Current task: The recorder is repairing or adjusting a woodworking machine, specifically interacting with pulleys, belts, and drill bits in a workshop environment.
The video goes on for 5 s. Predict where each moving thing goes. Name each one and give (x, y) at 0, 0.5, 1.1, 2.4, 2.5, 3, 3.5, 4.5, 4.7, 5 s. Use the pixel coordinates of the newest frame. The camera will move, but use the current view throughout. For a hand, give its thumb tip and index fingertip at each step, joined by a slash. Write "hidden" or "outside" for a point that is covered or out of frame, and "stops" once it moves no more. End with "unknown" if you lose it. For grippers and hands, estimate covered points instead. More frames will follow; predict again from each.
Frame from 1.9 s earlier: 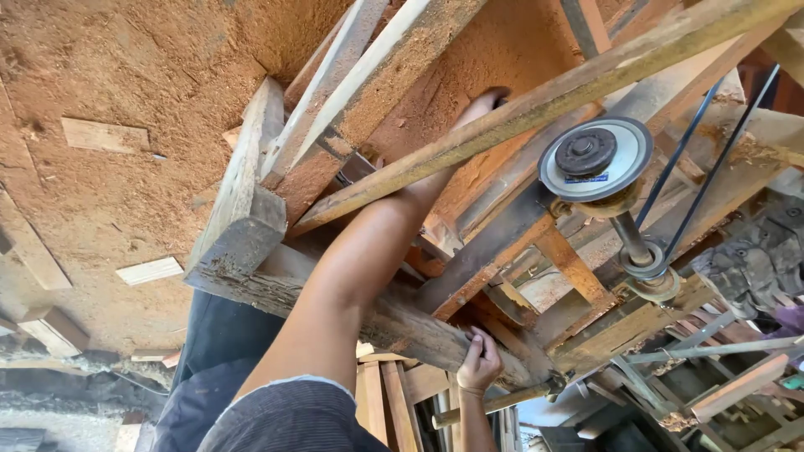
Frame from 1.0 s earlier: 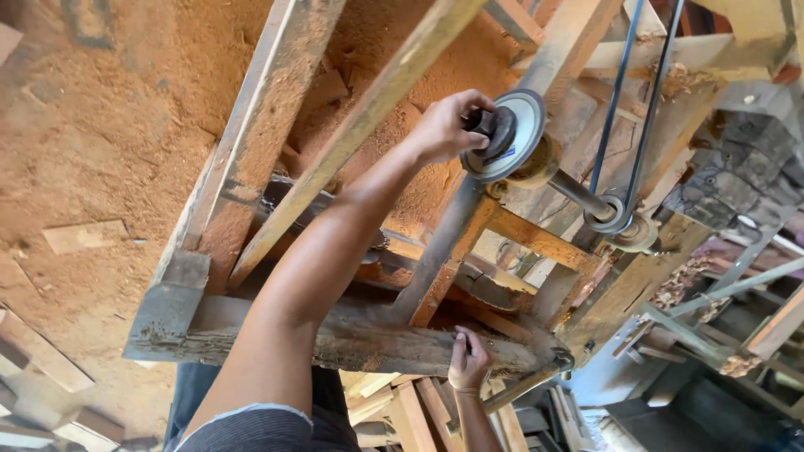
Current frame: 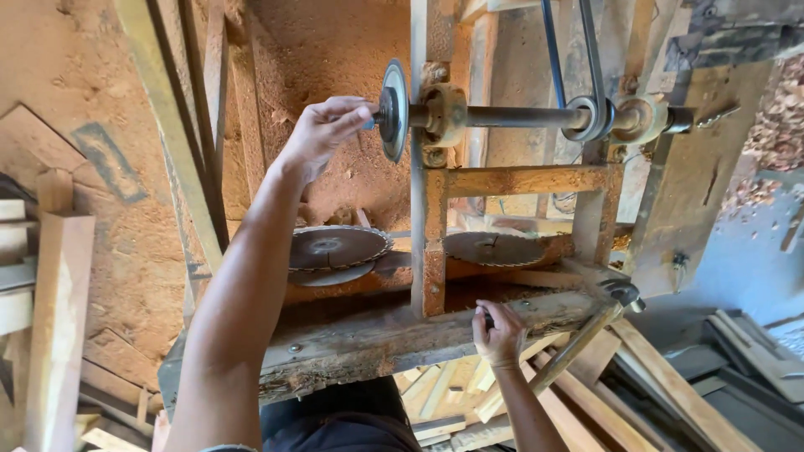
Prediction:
left hand: (369, 120)/(373, 103) (370, 126)/(366, 102) (355, 95)/(362, 119) (383, 135)/(370, 80) (385, 132)/(375, 76) (384, 126)/(370, 88) (347, 107)/(349, 115) (369, 121)/(366, 106) (367, 96)/(368, 111) (374, 121)/(365, 100)

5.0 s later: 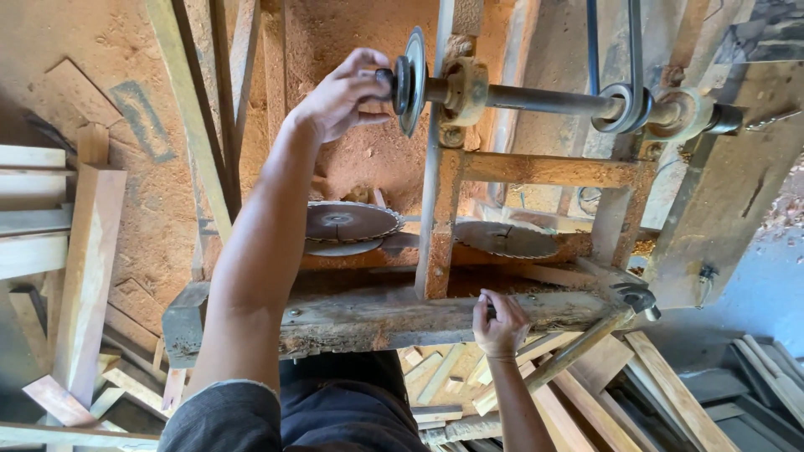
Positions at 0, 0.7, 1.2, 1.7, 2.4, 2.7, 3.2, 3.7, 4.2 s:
pale blue-grey grinding disc: (413, 82) (413, 82) (413, 78) (415, 80) (411, 79) (411, 74) (482, 107) (486, 132) (421, 115)
black round flange washer: (401, 84) (405, 83) (343, 117) (421, 227) (427, 211) (429, 203) (434, 191) stops
left hand: (394, 87)/(387, 66) (409, 83)/(398, 91) (348, 111)/(356, 125) (427, 246)/(418, 197) (371, 151)/(373, 142) (382, 48)/(415, 69) (397, 95)/(397, 75) (414, 95)/(410, 77) (375, 126)/(371, 122)
right hand: (486, 295)/(484, 293) (482, 287)/(486, 284) (406, 130)/(434, 136) (408, 108)/(416, 134) (407, 110)/(415, 118) (400, 108)/(411, 107) (498, 146)/(508, 137) (503, 169)/(514, 162) (444, 140)/(453, 133)

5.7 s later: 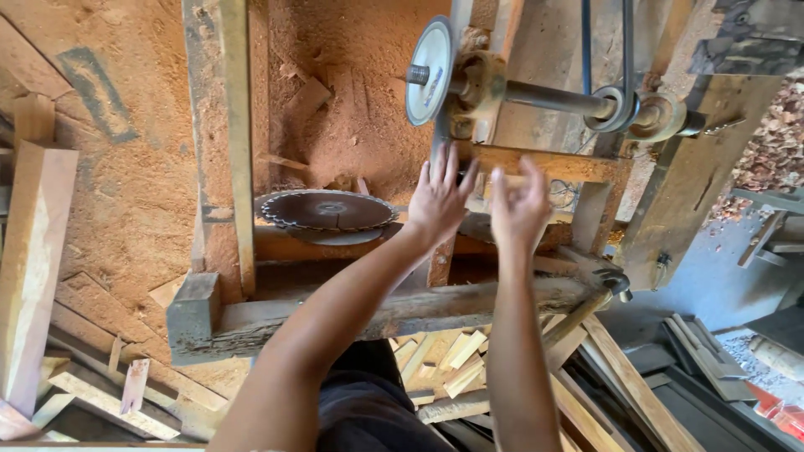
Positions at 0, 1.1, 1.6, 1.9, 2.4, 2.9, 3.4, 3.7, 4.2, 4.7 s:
black round flange washer: (460, 180) (406, 78) (413, 76) (416, 79) stops
dark hex nut: hidden hidden hidden (389, 99) (389, 73) (394, 79) (391, 85) (353, 190) hidden hidden
claw hammer with wooden handle: (575, 318) (575, 318) (575, 318) (575, 318) (575, 318) (564, 331) (608, 337) (608, 291) (524, 317) (434, 402)
left hand: (457, 203)/(474, 160) (403, 63)/(405, 72) (409, 69)/(404, 75) (413, 71)/(402, 87) (398, 87)/(393, 56) (405, 75)/(396, 66) (394, 55)/(391, 62) (384, 85)/(386, 85) (321, 123)/(328, 133) (417, 373)/(413, 374)
right hand: (495, 173)/(519, 160) (476, 285)/(475, 280) (469, 283)/(468, 282) (473, 284)/(469, 283) (471, 288)/(472, 286) (535, 336)/(565, 343) (555, 348)/(566, 346) (540, 314)/(554, 299) (477, 346)/(489, 340) (406, 410)/(412, 413)

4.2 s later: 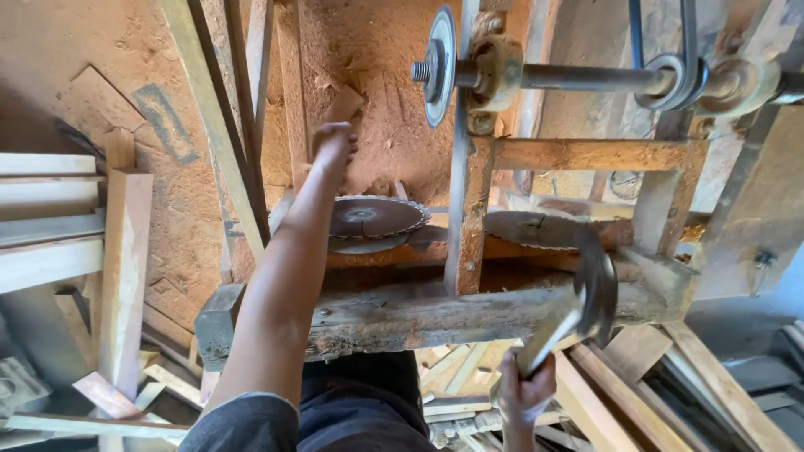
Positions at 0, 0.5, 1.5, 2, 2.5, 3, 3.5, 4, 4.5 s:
dark hex nut: hidden hidden hidden hidden hidden hidden (389, 226) (391, 82) (389, 87)
claw hammer with wooden handle: (562, 326) (464, 420) (434, 305) (428, 305) (423, 306) (433, 360) (511, 374) (492, 333) (468, 305)
left hand: (342, 127)/(350, 136) (424, 388)/(418, 389) (384, 185)/(374, 178) (404, 183)/(396, 174) (393, 228)/(384, 222) (410, 376)/(424, 369) (396, 236)/(397, 214) (394, 98)/(393, 62) (386, 68)/(390, 94)
right hand: (509, 357)/(522, 350) (437, 420)/(444, 424) (429, 310)/(432, 311) unknown

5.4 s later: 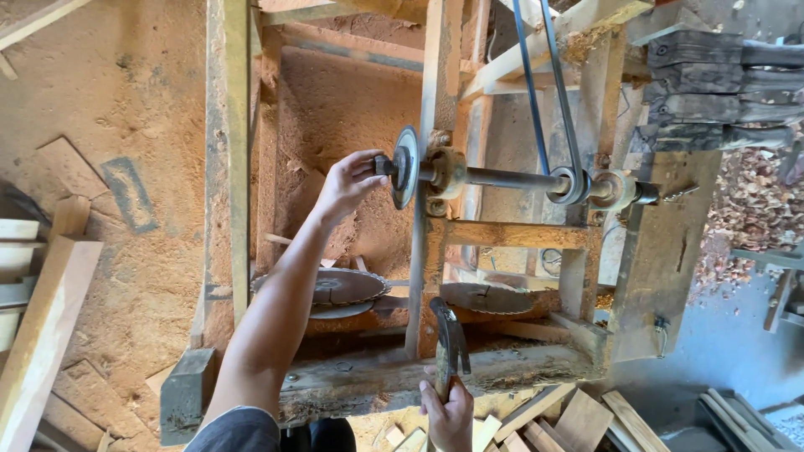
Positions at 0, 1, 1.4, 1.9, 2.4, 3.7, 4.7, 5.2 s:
claw hammer with wooden handle: (446, 364) (442, 361) (439, 347) (439, 337) (443, 303) (405, 227) (634, 348) (650, 319)
left hand: (386, 180)/(380, 152) (377, 162)/(358, 141) (386, 161)/(378, 148) (359, 141)/(353, 141) (392, 169)/(393, 159) (410, 187)/(393, 174) (418, 260)/(407, 256) (716, 269)/(711, 259)
right hand: (424, 384)/(425, 372) (423, 373)/(423, 362) (416, 362)/(416, 354) (417, 354)/(418, 345) (420, 304)/(422, 291) (392, 211)/(413, 172) (616, 358)/(634, 353) (636, 338)/(651, 334)

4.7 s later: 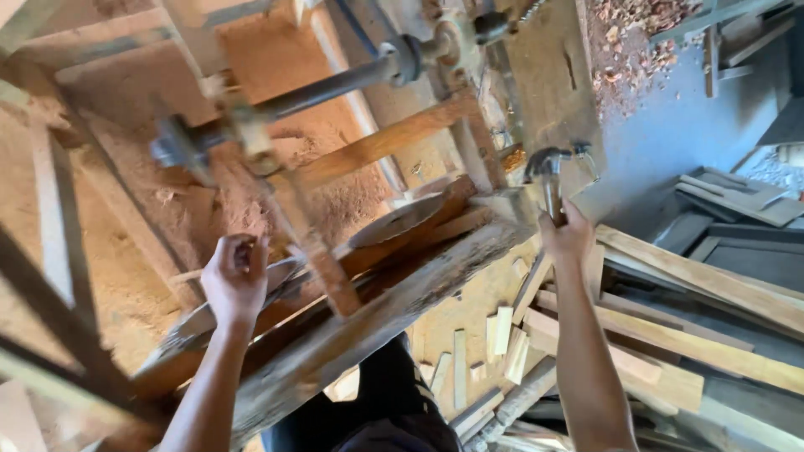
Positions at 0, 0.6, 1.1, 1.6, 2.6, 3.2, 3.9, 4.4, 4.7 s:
claw hammer with wooden handle: (553, 195) (568, 155) (565, 172) (565, 172) (565, 172) (565, 172) (565, 172) hidden hidden
small thin white stick: hidden hidden hidden hidden hidden (360, 441) outside outside outside
left hand: (265, 237)/(252, 240) (587, 70)/(577, 62) unknown
right hand: (538, 215)/(554, 201) (561, 181)/(574, 169) (460, 255)/(444, 253) (463, 245)/(446, 247) (309, 118)/(308, 86) outside outside outside outside

